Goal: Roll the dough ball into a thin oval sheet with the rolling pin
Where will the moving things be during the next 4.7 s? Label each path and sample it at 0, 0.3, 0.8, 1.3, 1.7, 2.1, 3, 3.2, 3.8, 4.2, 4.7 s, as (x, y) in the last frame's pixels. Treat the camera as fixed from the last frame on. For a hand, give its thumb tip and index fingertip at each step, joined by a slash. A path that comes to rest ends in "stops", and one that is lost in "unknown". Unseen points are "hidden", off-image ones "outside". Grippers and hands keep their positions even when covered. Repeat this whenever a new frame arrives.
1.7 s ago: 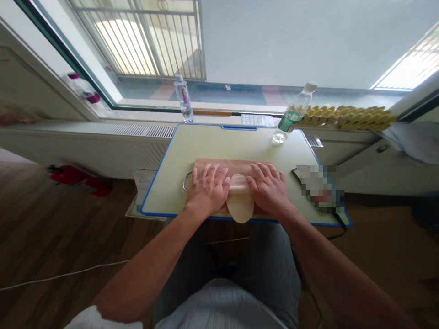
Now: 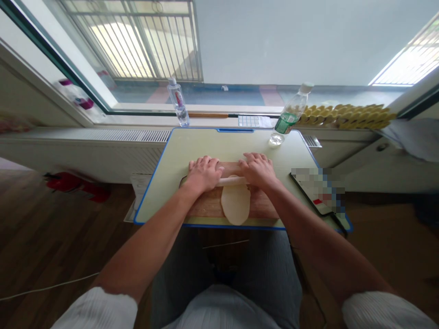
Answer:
wooden rolling pin: (232, 180) (230, 186) (230, 180) (231, 189) (230, 177) (231, 182) (231, 179) (231, 178) (231, 177) (230, 182) (226, 200)
left hand: (222, 167)/(218, 162) (221, 172)/(214, 163) (220, 163)/(216, 155) (221, 179)/(219, 168) (220, 159)/(217, 154) (221, 166)/(218, 159) (222, 163)/(220, 156) (222, 161)/(220, 155) (222, 159)/(220, 154) (223, 168)/(222, 159) (217, 200)/(218, 183)
right hand: (242, 160)/(242, 155) (241, 167)/(243, 159) (239, 156)/(243, 152) (242, 175)/(245, 163) (239, 155)/(244, 148) (241, 165)/(242, 158) (239, 160)/(244, 153) (238, 157)/(243, 151) (239, 158)/(245, 152) (239, 168)/(247, 158) (236, 205)/(245, 186)

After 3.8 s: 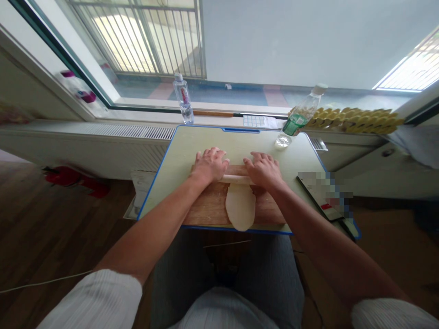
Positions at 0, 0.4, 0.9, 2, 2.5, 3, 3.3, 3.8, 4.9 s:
wooden rolling pin: (237, 178) (235, 184) (233, 202) (234, 193) (234, 185) (259, 181) (269, 182) (272, 176) (238, 191)
oval dough sheet: (240, 205) (240, 205) (240, 205) (240, 205) (240, 205) (240, 205) (240, 207) (248, 188) (246, 201)
left hand: (229, 160)/(226, 154) (229, 169)/(228, 160) (224, 203)/(225, 185) (232, 195)/(229, 178) (229, 182)/(231, 170) (236, 182)/(234, 175) (238, 186)/(237, 182) (252, 172)/(245, 173) (244, 223)/(248, 219)
right hand: (246, 159)/(251, 153) (246, 170)/(253, 159) (244, 208)/(252, 189) (244, 197)/(245, 187) (249, 194)/(247, 187) (273, 191)/(273, 187) (282, 195)/(281, 190) (284, 190)/(284, 186) (254, 201)/(254, 192)

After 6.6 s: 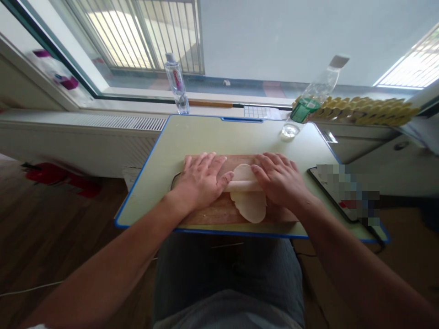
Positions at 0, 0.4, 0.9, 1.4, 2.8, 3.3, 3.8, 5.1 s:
wooden rolling pin: (241, 186) (240, 182) (241, 183) (239, 177) (240, 174) (240, 178) (239, 174) (242, 169)
left hand: (232, 173)/(224, 157) (232, 166)/(226, 155) (233, 170)/(226, 156) (232, 161)/(225, 152) (230, 157)/(225, 147) (231, 163)/(226, 150) (232, 158)/(227, 148) (240, 154)/(236, 147)
right hand: (255, 165)/(253, 157) (251, 158)/(253, 151) (254, 163)/(255, 153) (249, 153)/(253, 148) (250, 154)/(252, 149) (255, 156)/(256, 147) (254, 154)/(255, 146) (254, 147)/(255, 143)

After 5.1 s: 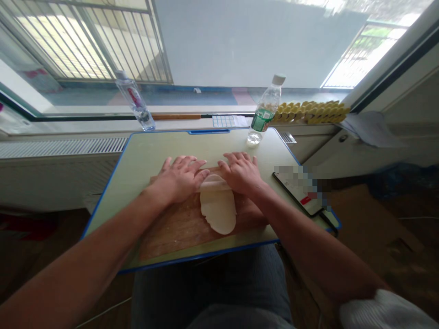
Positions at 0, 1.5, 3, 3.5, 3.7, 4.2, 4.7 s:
wooden rolling pin: (213, 184) (212, 185) (211, 179) (212, 185) (209, 178) (213, 194) (210, 178)
left hand: (207, 171)/(204, 162) (207, 169)/(206, 163) (201, 164)/(199, 158) (204, 176)/(201, 165) (199, 161)/(196, 155) (208, 189)/(203, 174) (203, 163)/(199, 157)
right hand: (220, 162)/(223, 156) (221, 166)/(222, 157) (214, 156)/(219, 148) (219, 166)/(220, 157) unknown

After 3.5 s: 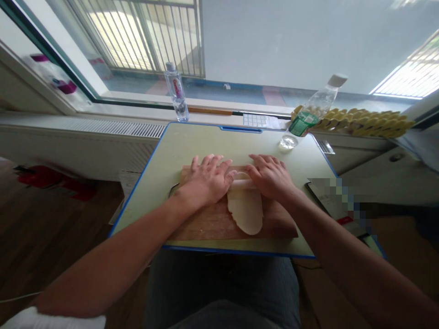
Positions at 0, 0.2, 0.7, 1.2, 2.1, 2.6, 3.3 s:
wooden rolling pin: (239, 184) (236, 175) (240, 192) (237, 176) (236, 173) (238, 181) (235, 196)
left hand: (235, 173)/(230, 162) (230, 158)/(227, 151) (238, 187)/(232, 171) (234, 160)/(229, 153) (232, 159)/(230, 151) (234, 177)/(231, 164) (226, 183)/(221, 169)

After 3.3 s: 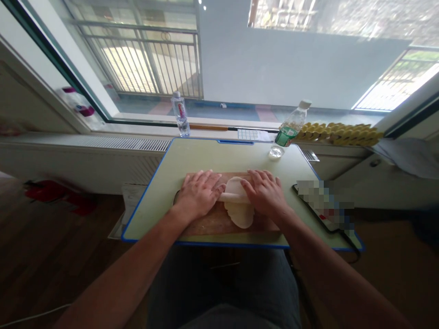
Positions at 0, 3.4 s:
wooden rolling pin: (232, 197) (234, 178)
left hand: (224, 185)/(219, 175) (231, 167)/(227, 162)
right hand: (245, 179)/(249, 171) (235, 167)/(239, 158)

